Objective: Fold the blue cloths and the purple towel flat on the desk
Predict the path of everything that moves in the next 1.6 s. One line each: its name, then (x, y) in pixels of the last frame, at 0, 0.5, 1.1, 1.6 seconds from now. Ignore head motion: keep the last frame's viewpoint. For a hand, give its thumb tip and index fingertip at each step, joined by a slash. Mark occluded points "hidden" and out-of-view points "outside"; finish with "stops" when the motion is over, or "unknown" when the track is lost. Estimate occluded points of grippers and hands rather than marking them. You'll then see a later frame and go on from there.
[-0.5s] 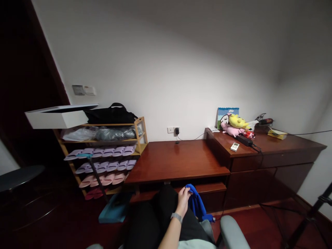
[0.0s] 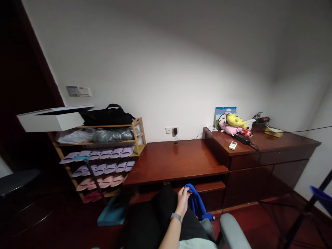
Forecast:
blue cloth: hidden (247, 183) (209, 203) (202, 206)
left hand: (189, 187)/(189, 189) (191, 188)/(191, 188) (190, 188)/(192, 186) (194, 190)/(195, 193)

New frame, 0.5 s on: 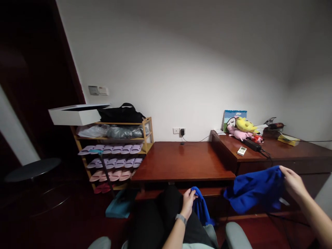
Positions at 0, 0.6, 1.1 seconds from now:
blue cloth: (257, 190) (214, 206) (207, 209)
right hand: (278, 165)/(276, 167) (206, 186)/(205, 188) (208, 201)/(209, 196)

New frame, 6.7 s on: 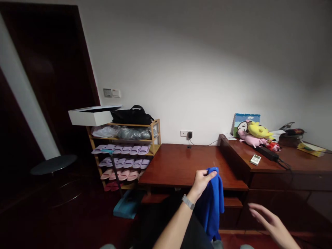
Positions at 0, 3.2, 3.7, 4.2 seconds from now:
blue cloth: (209, 206) (170, 141) stops

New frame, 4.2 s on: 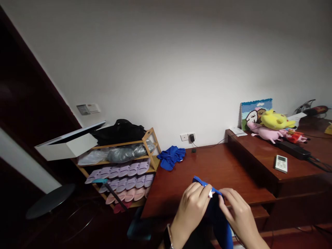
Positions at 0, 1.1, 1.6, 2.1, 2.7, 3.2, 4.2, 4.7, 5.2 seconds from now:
blue cloth: (218, 214) (197, 222) (178, 226) (202, 176) (201, 185) (202, 188) stops
left hand: (208, 194)/(214, 191) (155, 196)/(149, 197) (144, 208)/(141, 212) (145, 162)/(144, 163) (154, 210)/(157, 204) (149, 216)/(154, 210) (167, 180)/(167, 175) (170, 180)/(168, 174) unknown
right hand: (222, 199)/(218, 195) (263, 245)/(271, 240) unknown

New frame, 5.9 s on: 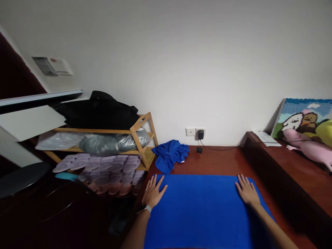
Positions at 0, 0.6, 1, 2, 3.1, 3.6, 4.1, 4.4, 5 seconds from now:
blue cloth: (205, 210) (206, 205) (207, 206) (204, 211) (211, 213) (210, 212) (210, 209) (208, 210) (202, 206)
left hand: (166, 186)/(163, 176) (163, 184)/(162, 175) (164, 184)/(162, 175) (155, 185)/(155, 177) (157, 224)/(157, 208) (157, 203)/(158, 192) (165, 184)/(163, 176) (164, 183)/(163, 175) (272, 248)/(268, 236)
right hand: (235, 185)/(238, 176) (246, 189)/(246, 181) (184, 185)/(187, 175) (244, 185)/(246, 177) (272, 234)/(262, 221) (224, 200)/(223, 187) (216, 186)/(218, 177) (250, 187)/(250, 178) (253, 184)/(250, 179)

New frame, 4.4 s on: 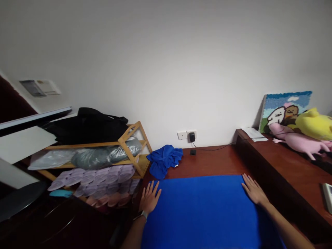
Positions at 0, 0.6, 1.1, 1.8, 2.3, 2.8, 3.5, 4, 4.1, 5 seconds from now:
blue cloth: (203, 211) (197, 208) (202, 211) (192, 215) (166, 228) (163, 221) (160, 234) (165, 239) (179, 246) outside
left hand: (159, 190)/(158, 181) (263, 243)/(259, 231) (272, 236)/(276, 234) (219, 238)/(217, 235) outside outside outside outside/(95, 229) (87, 238)/(108, 213) (143, 239)/(150, 219)
right hand: (242, 184)/(243, 175) (245, 180)/(242, 176) (249, 178)/(243, 177) (218, 168)/(215, 167) (153, 182)/(150, 184) (150, 188)/(149, 187) (157, 182)/(159, 180) (215, 173)/(212, 166) (223, 175)/(219, 168) (279, 206)/(269, 194)

